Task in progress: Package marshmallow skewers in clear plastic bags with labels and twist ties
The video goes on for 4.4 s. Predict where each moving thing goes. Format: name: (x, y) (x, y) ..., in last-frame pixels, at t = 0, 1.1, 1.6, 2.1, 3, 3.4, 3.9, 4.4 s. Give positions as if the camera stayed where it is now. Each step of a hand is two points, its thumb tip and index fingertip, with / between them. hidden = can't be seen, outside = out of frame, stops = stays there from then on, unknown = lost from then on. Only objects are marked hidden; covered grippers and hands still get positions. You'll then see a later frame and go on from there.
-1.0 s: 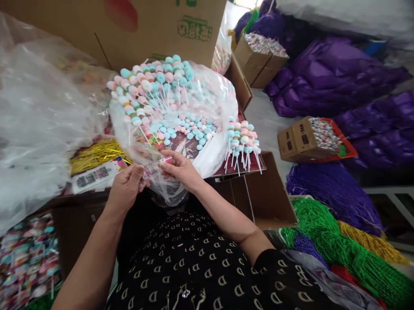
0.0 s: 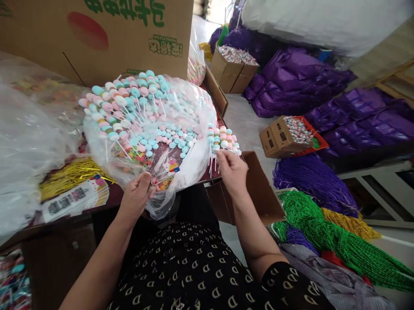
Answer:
clear printed candy bag: (164, 175) (150, 180) (151, 184) (152, 188) (156, 192) (159, 191) (151, 190) (126, 170)
pink and white marshmallow skewer: (223, 139) (191, 172) (190, 175) (191, 182) (188, 188) (185, 188) (173, 190) (153, 180)
left hand: (151, 171)/(152, 184) (128, 183)/(138, 195) unknown
right hand: (215, 153)/(211, 156) (212, 182)/(205, 183) (213, 182)/(207, 182) (214, 184)/(207, 184) (210, 184)/(207, 184) (208, 186)/(205, 188) (197, 190)/(195, 193) (180, 194)/(176, 195)

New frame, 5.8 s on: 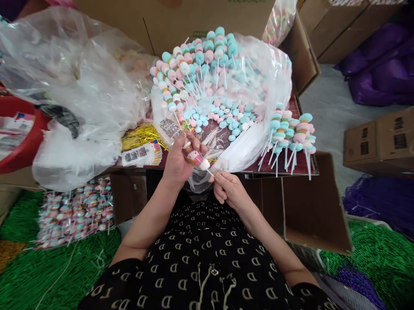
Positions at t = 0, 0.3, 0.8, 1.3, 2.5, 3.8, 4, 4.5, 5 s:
clear printed candy bag: (181, 142) (182, 141) (180, 144) (184, 144) (181, 150) (182, 150) (185, 151) (188, 150) (182, 150)
left hand: (185, 125)/(190, 138) (187, 125)/(191, 139) (181, 135)/(185, 131) (199, 142)/(200, 150) (199, 145)/(200, 155) (193, 140)/(193, 152) (192, 140)/(195, 152) (180, 137)/(191, 133) (178, 132)/(185, 141)
right hand: (213, 173)/(208, 182) (207, 175)/(205, 174) (207, 175)/(203, 172) (208, 176)/(200, 173) (207, 174)/(205, 173) (206, 175)/(203, 183) (203, 176)/(200, 183) (209, 179)/(206, 187) (213, 174)/(210, 179)

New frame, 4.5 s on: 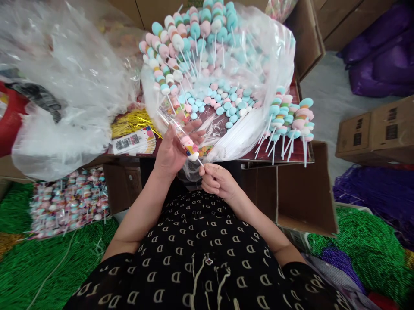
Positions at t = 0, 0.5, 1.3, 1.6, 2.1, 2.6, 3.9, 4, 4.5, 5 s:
clear printed candy bag: (182, 136) (176, 136) (176, 136) (182, 134) (187, 134) (193, 127) (203, 132) (205, 132) (205, 131) (200, 127)
pink and white marshmallow skewer: (187, 143) (187, 144) (185, 142) (186, 139) (190, 138) (193, 131) (202, 136) (203, 135) (203, 136) (197, 134)
left hand: (173, 120)/(185, 117) (171, 115)/(179, 127) (185, 125)/(190, 138) (191, 127)/(193, 136) (202, 138)/(202, 140) (203, 146)/(202, 142) (207, 151)/(203, 150) (206, 149)/(203, 147) (205, 151)/(204, 151) (196, 140)/(195, 156)
right hand: (204, 166)/(201, 174) (208, 161)/(205, 167) (200, 160)/(197, 169) (197, 159)/(193, 162) (199, 157)/(194, 159) (214, 149)/(206, 146) (208, 152)/(203, 151) (208, 151)/(203, 151) (209, 151)/(204, 151) (208, 149)/(202, 144)

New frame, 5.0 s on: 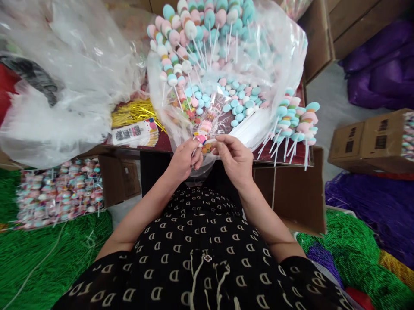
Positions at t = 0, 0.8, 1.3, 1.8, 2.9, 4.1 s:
clear printed candy bag: (208, 122) (205, 124) (204, 123) (208, 123) (208, 125) (196, 119)
pink and white marshmallow skewer: (204, 129) (203, 129) (202, 129) (206, 128) (206, 128) (196, 123)
left hand: (203, 136)/(200, 152) (199, 138)/(195, 157) (204, 137)/(201, 145) (204, 142)/(204, 132) (204, 140)/(202, 132) (200, 135)/(201, 147)
right hand: (214, 145)/(208, 141) (206, 146)/(201, 143) (207, 145)/(202, 145) (209, 147)/(205, 145) (207, 145)/(205, 146) (205, 141)/(200, 140)

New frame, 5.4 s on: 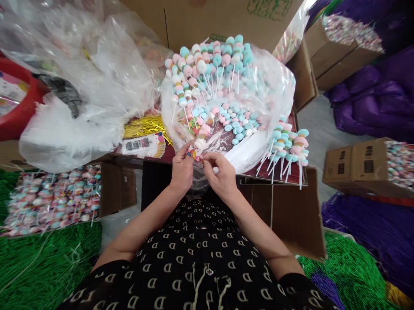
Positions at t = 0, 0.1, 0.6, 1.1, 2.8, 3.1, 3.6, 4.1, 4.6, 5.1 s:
clear printed candy bag: (203, 135) (201, 130) (202, 132) (207, 128) (193, 132) (196, 135) (194, 150) (193, 157) (194, 158) (184, 156)
pink and white marshmallow skewer: (204, 133) (202, 127) (202, 129) (206, 121) (194, 132) (196, 133) (196, 150) (194, 157) (194, 158) (184, 155)
left hand: (196, 149)/(197, 142) (195, 143)/(197, 137) (199, 149)/(195, 141) (203, 155)/(204, 159) (208, 151)/(207, 154) (189, 138)/(200, 130) (194, 137)/(188, 128) (192, 131)/(190, 127) (194, 134)/(195, 131) (180, 127)/(178, 121)
right hand: (205, 161)/(202, 160) (206, 158)/(203, 155) (199, 159)/(199, 165) (211, 149)/(210, 154) (205, 161)/(201, 169) (206, 162)/(200, 170) (204, 160)/(200, 158) (194, 172)/(195, 166) (193, 170)/(197, 170) (195, 174)/(189, 171)

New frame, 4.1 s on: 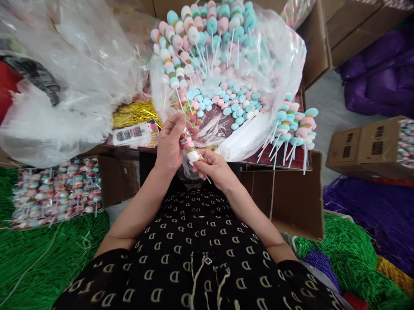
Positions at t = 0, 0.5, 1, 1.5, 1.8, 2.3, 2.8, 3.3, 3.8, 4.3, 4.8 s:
clear printed candy bag: (188, 145) (189, 146) (178, 144) (195, 121) (198, 121) (189, 124) (190, 124) (189, 122) (189, 120) (206, 131) (210, 129)
pink and white marshmallow skewer: (188, 145) (189, 146) (178, 143) (195, 119) (198, 118) (189, 122) (190, 122) (189, 121) (189, 120) (206, 133) (209, 130)
left hand: (184, 115)/(182, 111) (187, 118)/(188, 116) (171, 112)/(169, 105) (201, 145)/(200, 143) (196, 147)/(196, 153) (199, 147)/(193, 157) (191, 138)/(194, 150) (197, 128)/(210, 140) (201, 130)/(206, 147) (214, 157)/(206, 170) (203, 150)/(202, 163)
right hand: (190, 161)/(191, 155) (188, 159)/(193, 159) (190, 163)/(185, 160) (202, 151)/(198, 157) (203, 151)/(200, 155) (202, 151)/(202, 142) (203, 152)/(198, 143) (199, 155)/(194, 146) (197, 155)/(193, 151) (209, 132)/(195, 132) (195, 141)/(196, 130)

